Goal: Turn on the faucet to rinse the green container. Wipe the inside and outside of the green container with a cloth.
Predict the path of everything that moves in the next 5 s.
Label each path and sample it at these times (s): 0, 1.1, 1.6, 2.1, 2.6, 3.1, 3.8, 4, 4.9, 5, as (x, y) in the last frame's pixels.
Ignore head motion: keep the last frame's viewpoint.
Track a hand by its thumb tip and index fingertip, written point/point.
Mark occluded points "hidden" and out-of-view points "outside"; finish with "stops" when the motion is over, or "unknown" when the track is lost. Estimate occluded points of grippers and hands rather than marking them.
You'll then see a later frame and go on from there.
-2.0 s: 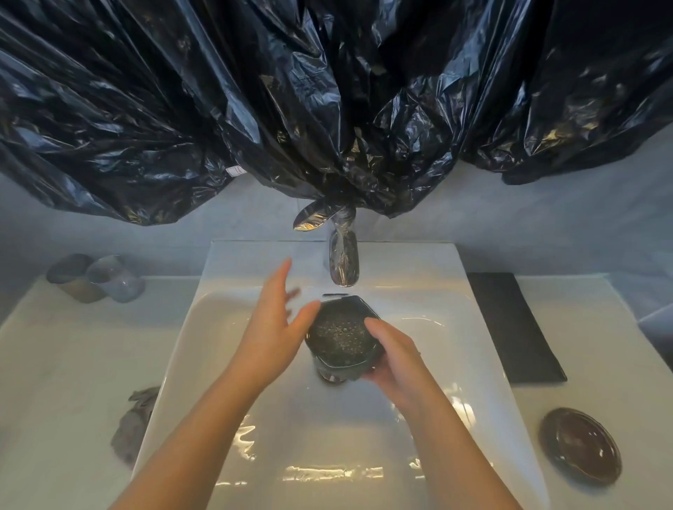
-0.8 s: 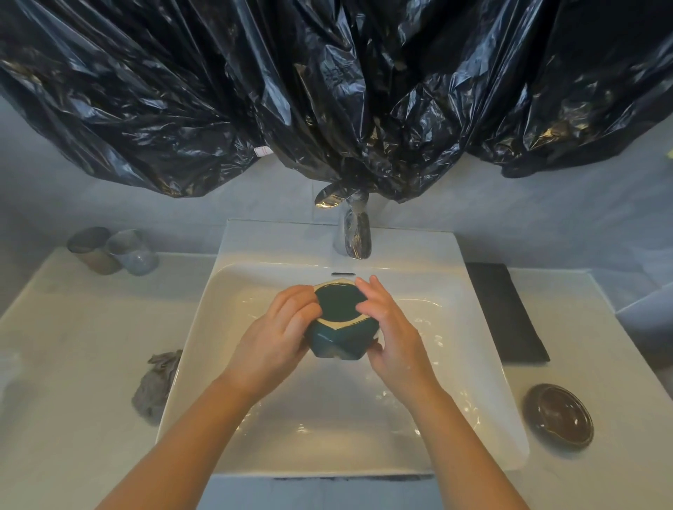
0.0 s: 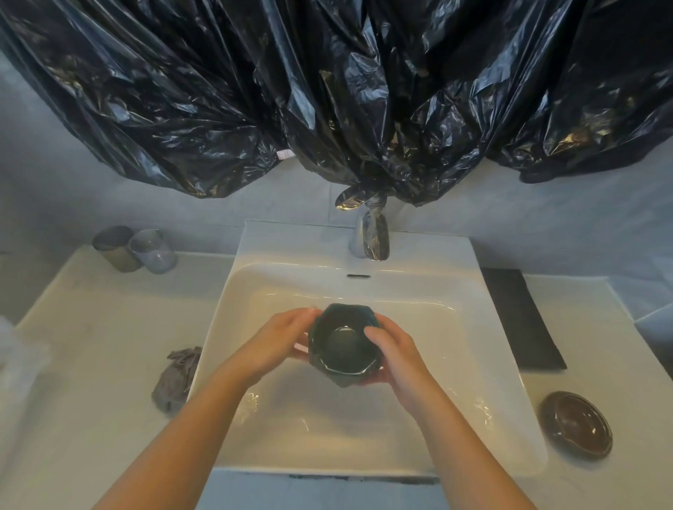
green hexagonal ceramic container: (345, 343) (315, 353) (341, 345) (373, 357) (364, 346) (374, 322) (374, 308) (374, 306) (370, 320) (368, 322)
gray-brown cloth: (176, 380) (184, 363) (281, 325) (354, 340) (358, 349) (362, 323) (353, 327) (353, 318) (345, 323) (343, 320)
left hand: (317, 309)/(335, 317) (172, 380)/(188, 353) (283, 329)/(273, 292) (345, 365)/(361, 332) (366, 379)/(374, 353) (374, 353)/(375, 311) (359, 300)/(375, 309) (369, 309)/(376, 307) (363, 314)/(374, 319) (364, 317)/(373, 317)
right hand: (365, 330)/(353, 316) (330, 334)/(329, 325) (353, 327)/(356, 315) (375, 329)/(378, 321) (366, 319)/(367, 315) (392, 299)/(361, 298) (369, 315)/(377, 276) (365, 319)/(378, 275) (366, 338)/(369, 289) (363, 335)/(370, 283)

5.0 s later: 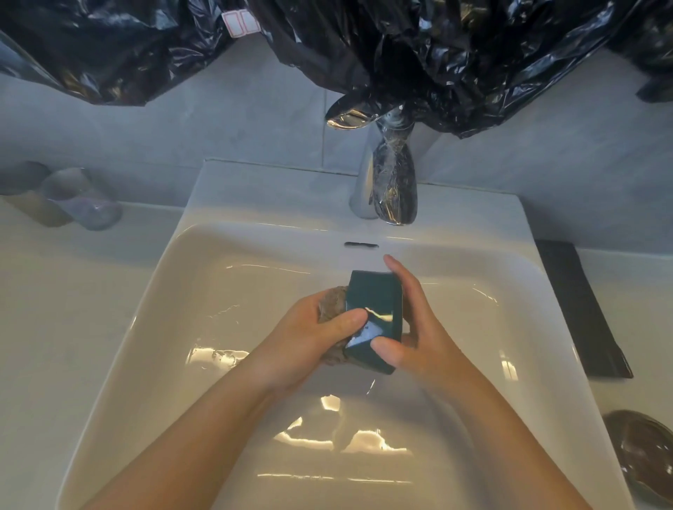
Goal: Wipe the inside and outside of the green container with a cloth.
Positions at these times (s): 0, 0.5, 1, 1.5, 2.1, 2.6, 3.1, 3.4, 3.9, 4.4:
green hexagonal ceramic container: (373, 320) (386, 314) (382, 310) (369, 314) (375, 321) (376, 320) (373, 332) (363, 336) (380, 336) (368, 338)
gray-brown cloth: (333, 321) (351, 323) (352, 318) (332, 314) (336, 322) (345, 326) (336, 364) (328, 319) (354, 336) (333, 334)
left hand: (368, 313)/(381, 311) (386, 340)/(387, 296) (371, 314)/(392, 317) (373, 324)/(380, 306) (377, 313)/(385, 313) (384, 337)/(390, 312) (365, 300)/(389, 316) (375, 318)/(386, 316) (394, 363)/(400, 334) (372, 315)/(391, 317)
right hand: (364, 344)/(379, 258) (395, 302)/(356, 293) (388, 307)/(365, 281) (365, 332)/(377, 255) (375, 358)/(378, 269) (396, 296)/(360, 283) (366, 353)/(368, 281) (355, 366)/(370, 267) (390, 310)/(348, 317) (360, 371)/(366, 284)

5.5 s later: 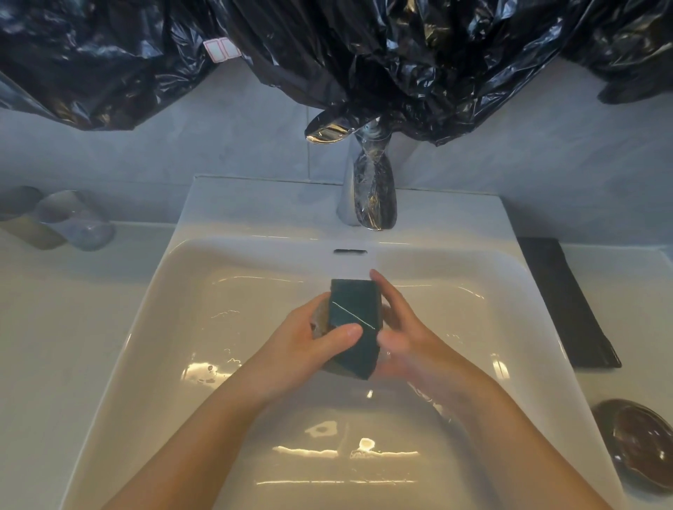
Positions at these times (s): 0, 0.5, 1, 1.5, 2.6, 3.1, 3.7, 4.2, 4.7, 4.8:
green hexagonal ceramic container: (354, 327) (377, 324) (387, 324) (395, 317) (381, 324) (377, 328) (375, 325) (361, 337) (377, 326) (377, 328)
gray-brown cloth: (321, 320) (368, 345) (380, 331) (393, 313) (366, 331) (375, 349) (366, 338) (356, 342) stops
left hand: (366, 328)/(370, 309) (402, 377)/(387, 341) (366, 341)/(395, 312) (349, 344)/(368, 333) (358, 340)/(367, 328) (363, 341)/(373, 354) (364, 343)/(383, 330) (337, 309)/(345, 317) (368, 324)/(367, 326) (369, 327)/(372, 332)
right hand: (356, 331)/(359, 272) (395, 305)/(351, 294) (435, 311)/(369, 292) (422, 302)/(375, 271) (398, 305)/(361, 279) (403, 310)/(357, 285) (399, 305)/(351, 290) (382, 314)/(339, 300) (389, 313)/(366, 287) (376, 316)/(364, 280)

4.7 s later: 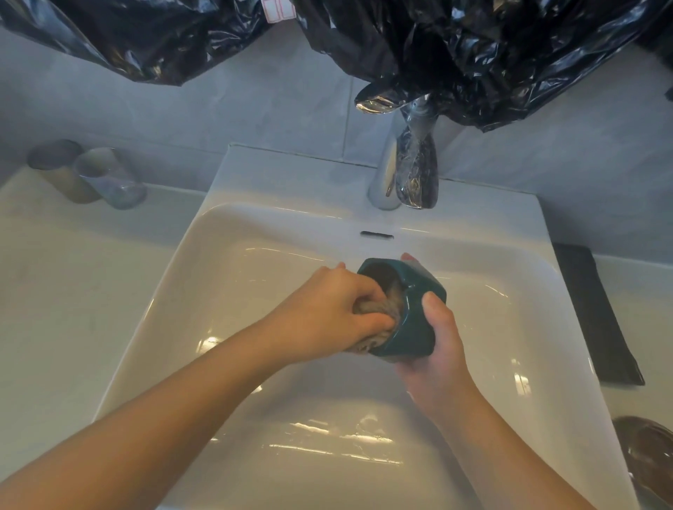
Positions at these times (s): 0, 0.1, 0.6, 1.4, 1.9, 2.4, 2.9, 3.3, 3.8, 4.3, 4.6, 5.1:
green hexagonal ceramic container: (402, 308) (401, 310) (388, 310) (399, 306) (404, 303) (385, 304) (384, 308) (381, 324) (375, 333) (374, 344) (351, 320) (378, 326)
gray-brown cloth: (379, 319) (375, 322) (363, 315) (382, 312) (359, 330) (344, 331) (332, 313) (365, 259) (356, 268) (361, 278) (346, 263) (361, 272)
left hand: (392, 306)/(391, 308) (393, 308)/(396, 314) (368, 274)/(379, 278) (375, 289)/(389, 286) (379, 295)/(398, 297) (375, 295)/(382, 289) (354, 282)/(353, 283) (355, 274)/(378, 230) (343, 266)/(380, 232) (365, 311)/(397, 248) (349, 276)/(365, 226) (368, 292)/(376, 253)
right hand: (416, 296)/(394, 269) (405, 296)/(392, 262) (384, 309)/(386, 256) (421, 282)/(373, 265) (391, 325)/(412, 246) (372, 333)/(393, 245) (394, 309)/(364, 272) (401, 311)/(348, 295) (397, 318)/(339, 308) (406, 308)/(337, 313) (388, 299)/(380, 255) (400, 309)/(383, 273)

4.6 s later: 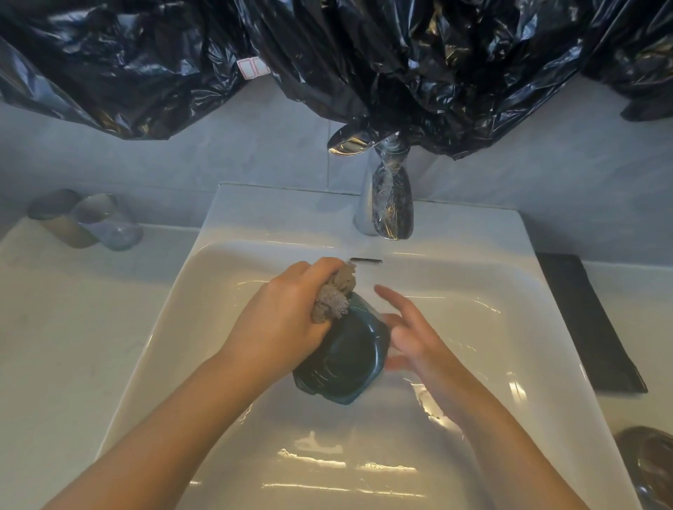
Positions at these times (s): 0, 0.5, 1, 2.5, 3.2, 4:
green hexagonal ceramic container: (342, 349) (368, 353) (383, 330) (387, 323) (370, 350) (372, 302)
gray-brown cloth: (333, 293) (350, 300) (332, 309) (339, 334) (367, 302) (317, 284)
left hand: (337, 305)/(349, 256) (358, 319)/(362, 281) (345, 324)/(338, 287) (353, 333)/(350, 311) (355, 323)/(363, 276) (337, 300)/(324, 270)
right hand: (374, 328)/(366, 283) (387, 336)/(370, 301) (399, 322)/(401, 285) (392, 312)/(408, 283) (378, 323)/(374, 306) (368, 323)/(409, 275)

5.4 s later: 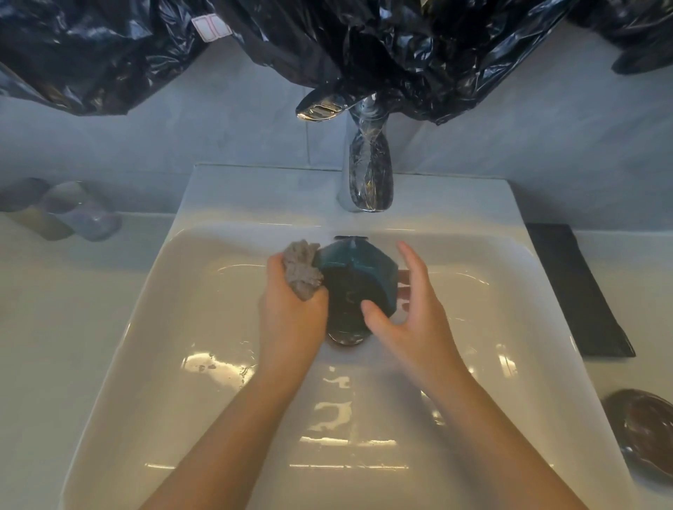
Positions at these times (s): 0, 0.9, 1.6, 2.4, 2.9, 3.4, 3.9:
green hexagonal ceramic container: (354, 286) (371, 292) (355, 290) (346, 302) (367, 289) (348, 299) (372, 291)
gray-brown cloth: (303, 269) (329, 317) (314, 290) (317, 278) (310, 310) (314, 273) (339, 303)
left hand: (320, 289)/(307, 254) (350, 301)/(343, 289) (354, 315)/(318, 262) (325, 255)/(347, 267) (328, 297)/(334, 293) (313, 277)/(332, 252) (324, 311)/(352, 280)
right hand: (359, 302)/(387, 246) (403, 279)/(394, 283) (370, 281)/(343, 287) (351, 315)/(355, 270) (368, 294)/(356, 267) (348, 306)/(342, 271) (378, 288)/(354, 273)

